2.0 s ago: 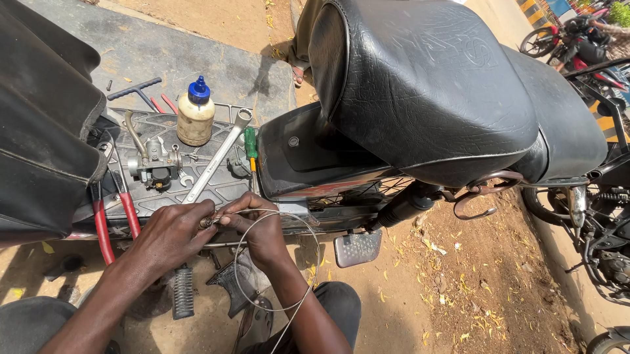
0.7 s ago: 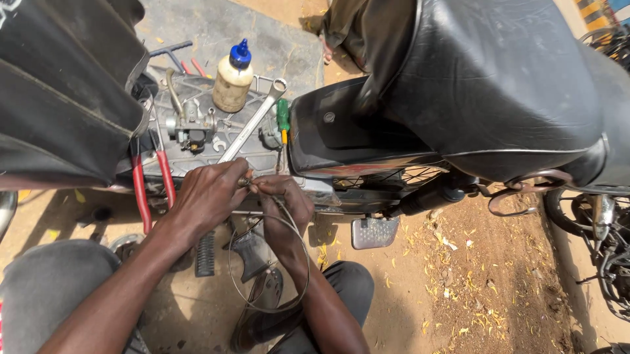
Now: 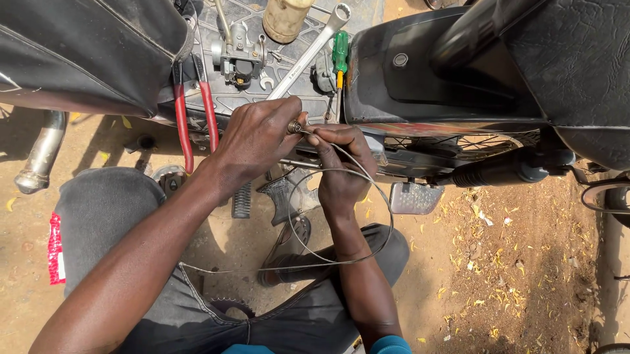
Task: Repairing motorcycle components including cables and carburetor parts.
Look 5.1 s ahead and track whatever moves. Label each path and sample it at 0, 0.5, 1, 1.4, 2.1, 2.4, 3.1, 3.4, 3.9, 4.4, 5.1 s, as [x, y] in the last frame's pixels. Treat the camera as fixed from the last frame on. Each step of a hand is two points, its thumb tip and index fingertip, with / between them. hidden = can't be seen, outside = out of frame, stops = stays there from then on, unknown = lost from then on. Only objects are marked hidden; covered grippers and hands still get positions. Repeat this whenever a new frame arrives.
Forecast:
looped steel cable: [391, 214] [387, 209] [397, 238] [404, 215] [392, 222] [382, 221] [366, 234] [376, 228] [385, 231] [385, 224] [370, 226]
spark plug: [293, 127] [297, 128] [288, 119] [281, 134] [285, 138] [287, 139] [287, 143] [285, 141] [289, 140] [288, 138] [294, 135]
left hand: [294, 133]/[294, 122] [306, 121]/[297, 121] [299, 113]/[290, 115] [308, 123]/[294, 128] [307, 131]/[292, 132] [304, 136]/[295, 131] [300, 140]/[294, 132] [300, 136]/[292, 132] [299, 141]/[295, 128] [302, 138]/[293, 129] [292, 129]/[291, 125]
right hand: [313, 138]/[320, 134] [313, 139]/[321, 133] [338, 148]/[344, 150] [314, 146]/[322, 145] [303, 149]/[312, 145] [302, 149]/[312, 150] [294, 153]/[305, 155] [303, 146]/[310, 146] [305, 146]/[314, 145] [304, 147]/[313, 146] [301, 143]/[310, 146]

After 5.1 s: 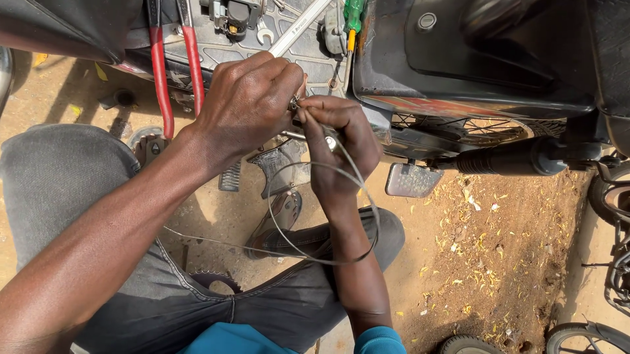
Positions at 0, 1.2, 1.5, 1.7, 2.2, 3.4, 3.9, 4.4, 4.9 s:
looped steel cable: [375, 211] [401, 185] [391, 210] [413, 213] [388, 222] [376, 221] [367, 223] [364, 223] [385, 237]
spark plug: [293, 103] [287, 100] [287, 100] [283, 100] [290, 110] [285, 111] [289, 111] [287, 115] [305, 118]
left hand: [291, 95]/[290, 90] [305, 102]/[292, 93] [305, 82]/[291, 90] [314, 87]/[298, 98] [326, 108]/[301, 113] [308, 108]/[294, 111] [301, 111]/[295, 107] [297, 107]/[293, 106] [325, 109]/[312, 111]
right hand: [302, 113]/[312, 117] [306, 108]/[318, 108] [345, 117]/[354, 124] [350, 123]/[363, 128] [311, 136]/[331, 141] [296, 131]/[314, 131] [301, 128]/[315, 133] [294, 132]/[311, 133] [323, 130]/[339, 137]

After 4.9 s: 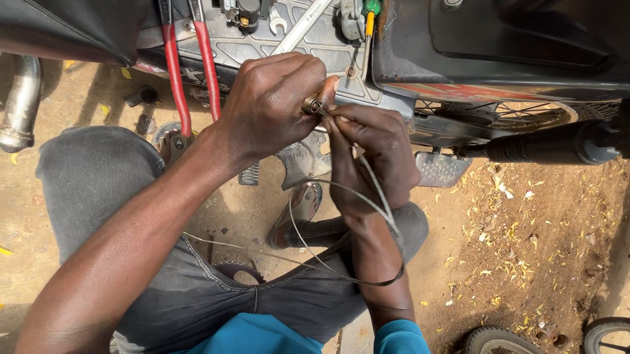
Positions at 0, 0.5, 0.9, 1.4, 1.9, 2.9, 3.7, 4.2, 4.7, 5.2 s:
looped steel cable: [397, 234] [477, 226] [461, 221] [433, 225] [414, 218] [429, 186] [423, 188] [437, 165] [444, 156] [450, 152]
spark plug: [311, 105] [287, 100] [283, 117] [291, 130] [296, 123] [297, 119] [292, 115] [291, 56] [312, 87] [315, 94]
left hand: [333, 95]/[318, 98] [327, 87]/[306, 106] [330, 109]/[298, 124] [338, 119]/[303, 131] [335, 133]/[310, 127] [332, 129]/[316, 125] [324, 124]/[311, 121] [301, 65]/[307, 58] [331, 95]/[324, 84] [332, 102]/[317, 91]
right hand: [329, 118]/[346, 125] [384, 141]/[407, 145] [361, 150]/[381, 138] [321, 151]/[346, 145] [324, 130]/[351, 131] [338, 123]/[365, 121] [327, 112]/[352, 120] [358, 86]/[374, 82] [369, 95]/[373, 92] [355, 94]/[367, 90]

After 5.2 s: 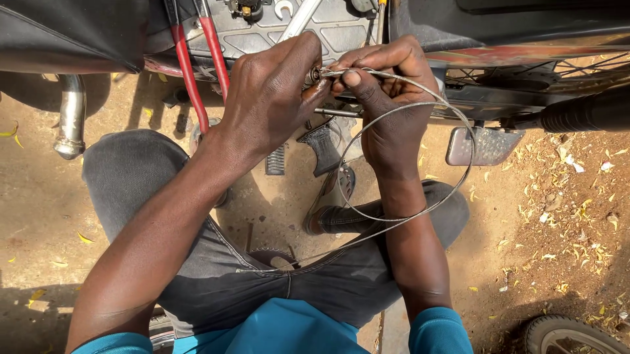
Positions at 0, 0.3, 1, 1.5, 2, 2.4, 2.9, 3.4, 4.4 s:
looped steel cable: [471, 133] [471, 132] [459, 156] [430, 165] [415, 162] [375, 164] [435, 156] [424, 155] [451, 133]
spark plug: [314, 76] [312, 81] [308, 71] [297, 70] [306, 62] [302, 69] [298, 69] [299, 80] [316, 74]
left hand: [335, 83]/[315, 72] [337, 87]/[315, 71] [315, 64]/[311, 31] [284, 78]/[302, 34] [292, 63]/[309, 20] [297, 49]/[295, 7] [294, 79]/[309, 22] [296, 86]/[311, 32] [315, 87]/[322, 64]
right hand: [351, 72]/[367, 65] [348, 74]/[362, 75] [331, 76]/[345, 76] [315, 83]/[323, 83] [323, 70]/[335, 74] [316, 73]/[327, 75] [318, 75]/[332, 75] [320, 78]/[332, 80] [341, 69]/[351, 70]

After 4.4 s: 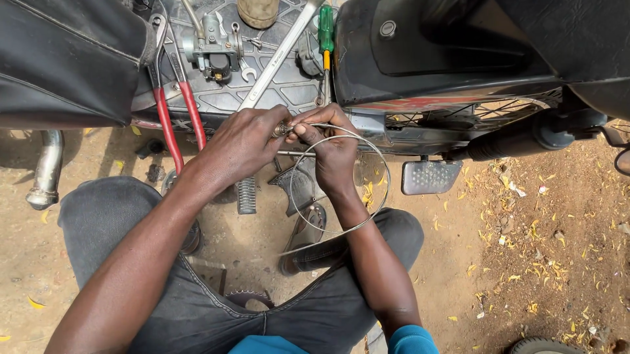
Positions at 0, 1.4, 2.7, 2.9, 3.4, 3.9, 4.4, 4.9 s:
looped steel cable: [387, 167] [398, 200] [372, 217] [364, 219] [348, 221] [357, 200] [376, 200] [383, 218]
spark plug: [281, 130] [287, 130] [285, 130] [287, 127] [289, 129] [292, 128] [292, 129] [289, 150]
left hand: [280, 139]/[284, 122] [282, 136]/[296, 114] [285, 135]/[300, 106] [280, 124]/[296, 100] [280, 120]/[295, 101] [280, 113]/[294, 100] [277, 121]/[295, 100] [285, 167]/[289, 165]
right hand: [299, 125]/[307, 125] [307, 142]/[321, 141] [300, 147]/[315, 149] [304, 142]/[318, 147] [295, 141]/[311, 149] [307, 133]/[315, 137] [307, 131]/[313, 134] [296, 150]/[311, 155]

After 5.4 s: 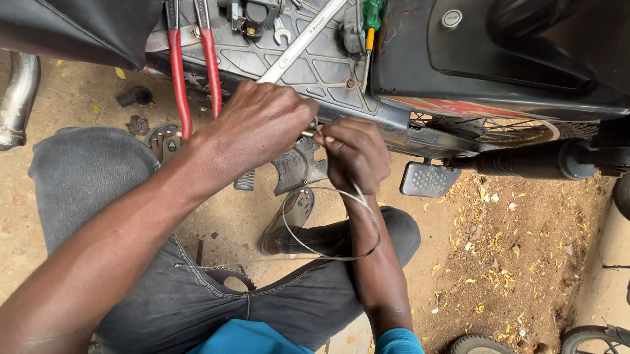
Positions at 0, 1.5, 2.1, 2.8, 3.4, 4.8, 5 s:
looped steel cable: [375, 218] [432, 210] [438, 195] [434, 201] [431, 208] [423, 211] [425, 204]
spark plug: [312, 126] [316, 146] [325, 143] [323, 145] [317, 143] [313, 143] [312, 146]
left hand: [289, 114]/[300, 114] [336, 151]/[324, 148] [360, 159]/[359, 112] [351, 158]/[371, 116] [351, 156]/[363, 119] [353, 158]/[359, 122] [347, 164]/[363, 118]
right hand: [316, 136]/[330, 142] [364, 167]/[382, 158] [362, 152]/[386, 148] [360, 153]/[387, 151] [342, 145]/[373, 147] [334, 143]/[366, 145] [332, 151]/[364, 150]

